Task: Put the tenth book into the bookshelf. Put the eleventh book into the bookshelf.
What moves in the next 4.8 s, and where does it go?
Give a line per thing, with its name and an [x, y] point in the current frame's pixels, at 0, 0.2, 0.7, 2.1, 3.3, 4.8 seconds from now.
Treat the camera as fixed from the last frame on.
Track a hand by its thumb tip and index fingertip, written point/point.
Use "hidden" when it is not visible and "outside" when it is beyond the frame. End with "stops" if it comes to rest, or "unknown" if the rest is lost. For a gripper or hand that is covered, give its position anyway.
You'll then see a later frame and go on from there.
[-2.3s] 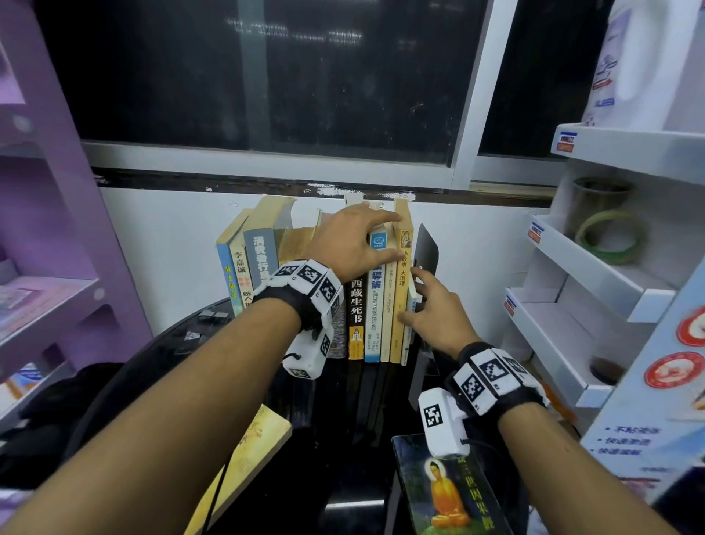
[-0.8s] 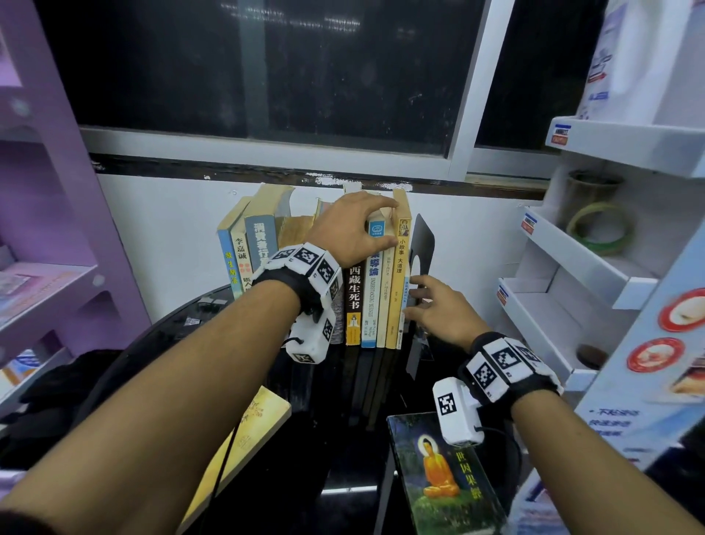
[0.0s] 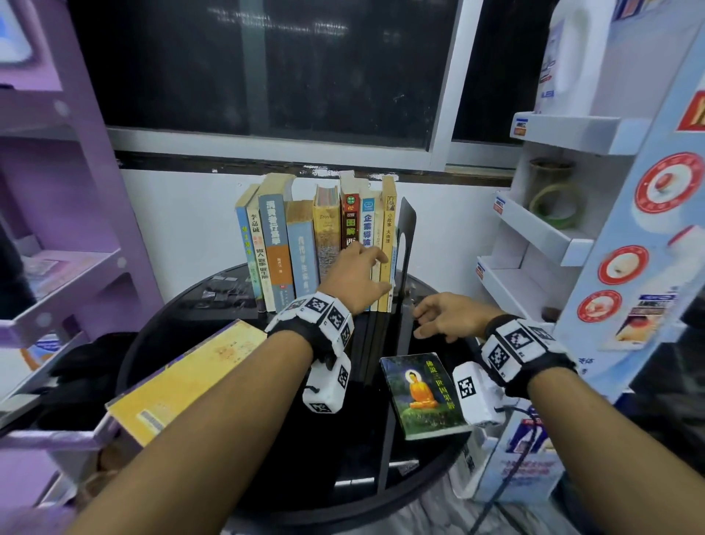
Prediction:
small green book with Buddha cover: [422, 394] [422, 394] [423, 396] [414, 317] [425, 294] [396, 274]
left hand: [389, 283]/[385, 261] [397, 325]/[386, 302] [406, 388]/[396, 356] [405, 313]/[407, 285] [394, 237]/[401, 223] [390, 227]/[386, 188]
right hand: [413, 334]/[412, 317] [418, 359]/[417, 334] [424, 388]/[420, 350] [416, 316]/[426, 278] [426, 290]/[423, 259] [389, 275]/[389, 246]

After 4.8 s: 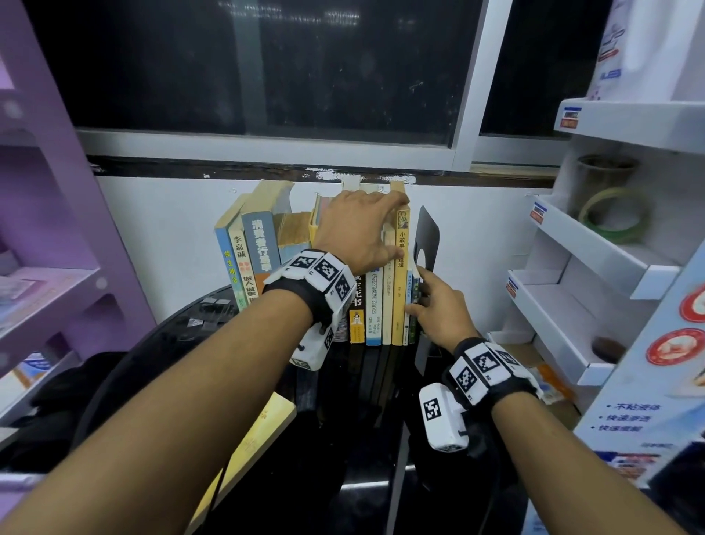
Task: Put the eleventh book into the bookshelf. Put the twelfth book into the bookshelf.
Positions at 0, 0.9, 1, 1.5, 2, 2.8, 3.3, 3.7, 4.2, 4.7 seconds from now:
large yellow book with dark blue spine: [251, 443] [251, 443] [251, 443] [251, 443] [251, 443] [232, 424] [231, 432] [241, 409] [302, 362] [344, 344]
left hand: [408, 250]/[403, 200] [408, 248]/[403, 199] [408, 249]/[403, 198] [405, 251]/[406, 198] [355, 287]/[360, 256] [211, 409]/[204, 365] [199, 436]/[200, 376] [213, 399]/[207, 350] [263, 353]/[254, 287] [316, 328]/[316, 302]
right hand: [406, 304]/[406, 268] [410, 312]/[405, 270] [409, 309]/[407, 269] [414, 307]/[409, 274] [407, 320]/[410, 310] [237, 407]/[283, 392] [236, 451]/[279, 408] [262, 417]/[277, 373] [320, 352]/[317, 302] [363, 322]/[361, 272]

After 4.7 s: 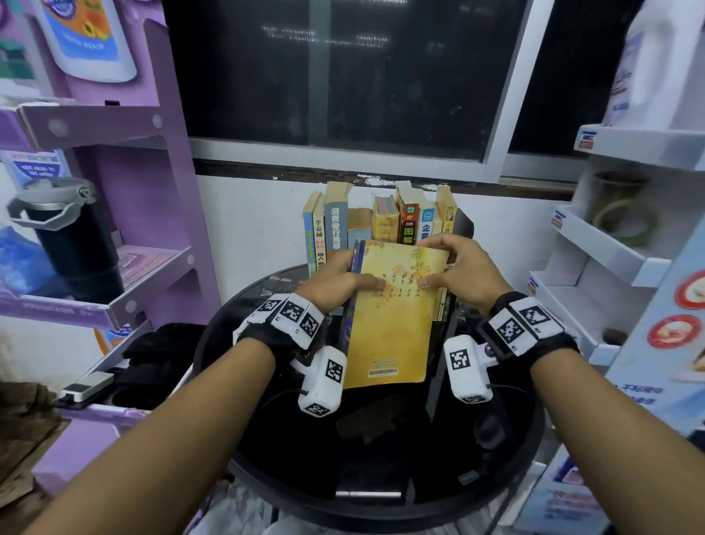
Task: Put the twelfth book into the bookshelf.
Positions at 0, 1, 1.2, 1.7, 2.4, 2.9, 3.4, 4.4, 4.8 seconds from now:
large yellow book with dark blue spine: [391, 313] [424, 326] [444, 333] [461, 332] [492, 319] [494, 296] [495, 268] [469, 237] [463, 253]
left hand: [385, 283]/[385, 265] [413, 262]/[431, 256] [437, 275]/[450, 257] [466, 278]/[451, 243] [467, 235]/[453, 198] [474, 254]/[458, 195] [456, 259]/[440, 203] [454, 264]/[439, 201] [449, 270]/[441, 197]
right hand: [417, 284]/[416, 247] [423, 309]/[429, 246] [425, 304]/[430, 251] [479, 306]/[473, 254] [519, 284]/[513, 255] [521, 257]/[518, 230] [517, 231]/[514, 204] [481, 214]/[486, 184] [477, 231]/[479, 202]

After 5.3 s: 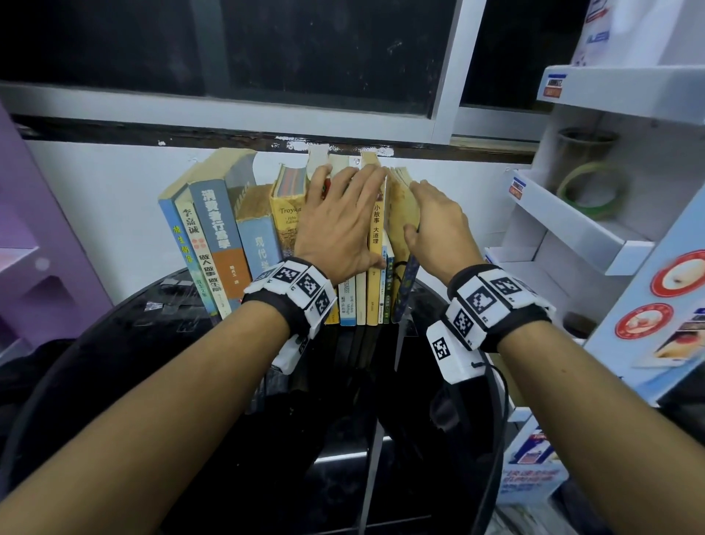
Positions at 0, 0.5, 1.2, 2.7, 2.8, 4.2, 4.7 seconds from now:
left hand: [388, 266]/[373, 170] [384, 266]/[380, 173] [385, 266]/[383, 172] [226, 235]/[202, 207] [231, 234]/[206, 212] [216, 211]/[199, 181] [226, 215]/[215, 148]
right hand: [411, 226]/[410, 186] [401, 225]/[393, 179] [402, 255]/[397, 181] [379, 244]/[403, 211] [381, 243]/[404, 214] [304, 245]/[304, 179] [231, 336]/[194, 293]

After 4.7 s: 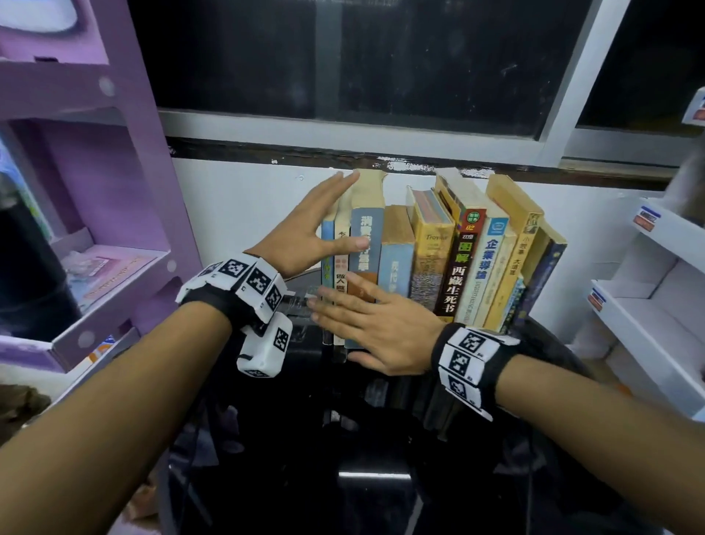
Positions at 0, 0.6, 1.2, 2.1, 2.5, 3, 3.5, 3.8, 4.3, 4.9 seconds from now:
left hand: [367, 238]/[355, 172] [360, 244]/[360, 186] [355, 238]/[350, 184] [419, 241]/[410, 204] [421, 239]/[413, 201] [458, 222]/[457, 170] [491, 245]/[492, 191] [483, 242]/[491, 191] [501, 240]/[501, 185] [527, 253]/[556, 179]
right hand: [348, 353]/[318, 308] [346, 344]/[316, 304] [345, 341]/[314, 300] [399, 342]/[375, 298] [400, 343]/[375, 296] [436, 346]/[406, 301] [447, 341]/[420, 296] [443, 341]/[415, 295] [467, 358]/[440, 309] [480, 350]/[456, 303]

